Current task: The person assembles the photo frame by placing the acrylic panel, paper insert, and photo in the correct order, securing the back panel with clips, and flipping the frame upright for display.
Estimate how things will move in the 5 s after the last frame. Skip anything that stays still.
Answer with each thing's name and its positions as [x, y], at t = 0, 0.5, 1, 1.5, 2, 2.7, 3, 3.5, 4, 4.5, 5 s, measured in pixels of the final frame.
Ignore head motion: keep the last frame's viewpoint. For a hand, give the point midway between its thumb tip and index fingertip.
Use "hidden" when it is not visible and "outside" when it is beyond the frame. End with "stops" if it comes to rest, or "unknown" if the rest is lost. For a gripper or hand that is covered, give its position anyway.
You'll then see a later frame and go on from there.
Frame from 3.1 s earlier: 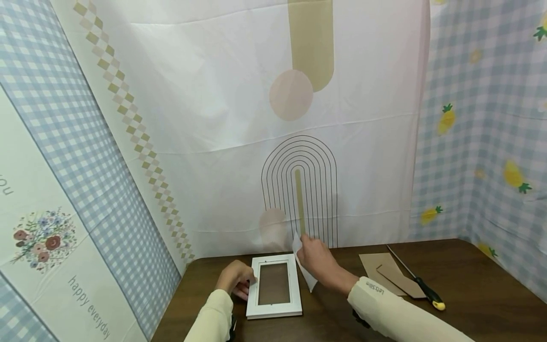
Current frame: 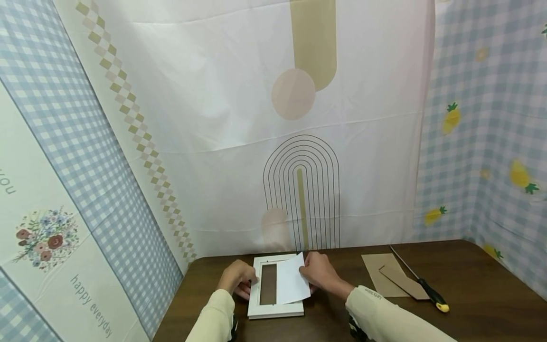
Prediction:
white paper sheet: [291, 279] [288, 280] [283, 281] [280, 281] stops
right hand: [309, 272] [305, 275] [302, 277] [298, 278] [296, 278] [294, 277] [293, 279] [292, 275] [296, 273] stops

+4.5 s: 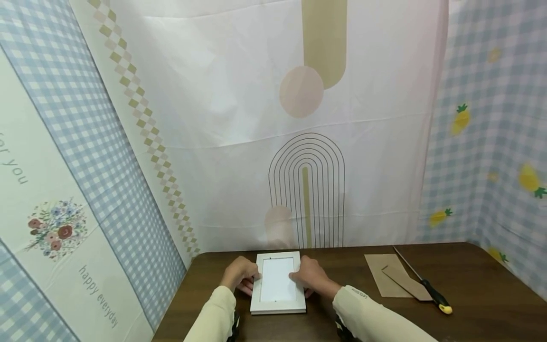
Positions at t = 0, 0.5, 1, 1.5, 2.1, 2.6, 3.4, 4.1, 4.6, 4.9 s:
white photo frame: [279, 282] [278, 282] [281, 279] [295, 276] [314, 274] [325, 276] stops
white paper sheet: [279, 279] [278, 279] [281, 276] [295, 273] [313, 272] [324, 273] stops
left hand: [259, 277] [260, 277] [262, 274] [277, 271] [294, 271] [305, 272] stops
right hand: [298, 272] [299, 272] [301, 270] [316, 271] [334, 268] [345, 270] [345, 273] [343, 273] [350, 268] [358, 268]

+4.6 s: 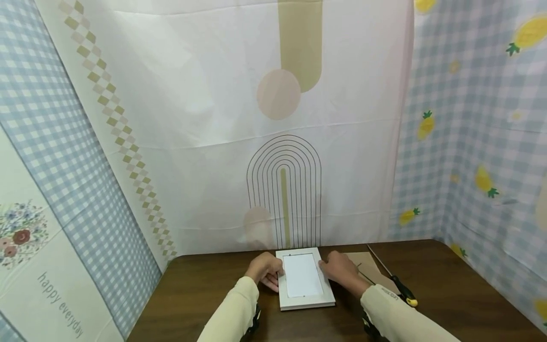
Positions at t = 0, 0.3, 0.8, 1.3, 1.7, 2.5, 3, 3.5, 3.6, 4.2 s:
right hand: [327, 266] [334, 266] [344, 266] [350, 267] [355, 266] [357, 267] [354, 267] [352, 266] stops

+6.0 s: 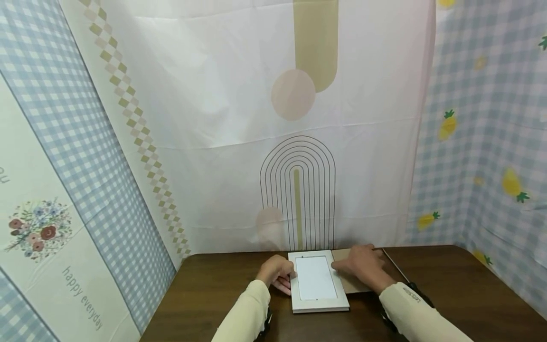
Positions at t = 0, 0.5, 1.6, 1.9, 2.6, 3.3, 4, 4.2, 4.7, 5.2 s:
brown back panel with stand: [355, 271] [347, 269] [335, 273] [332, 274] [327, 275] [324, 276] [321, 276] stops
right hand: [348, 264] [342, 263] [329, 267] [326, 267] [321, 268] [320, 269] [316, 269] stops

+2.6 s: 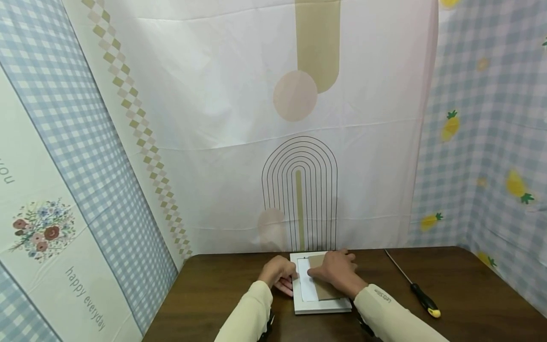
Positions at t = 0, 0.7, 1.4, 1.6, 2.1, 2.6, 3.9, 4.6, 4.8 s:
brown back panel with stand: [329, 276] [326, 277] [323, 278] [322, 278] stops

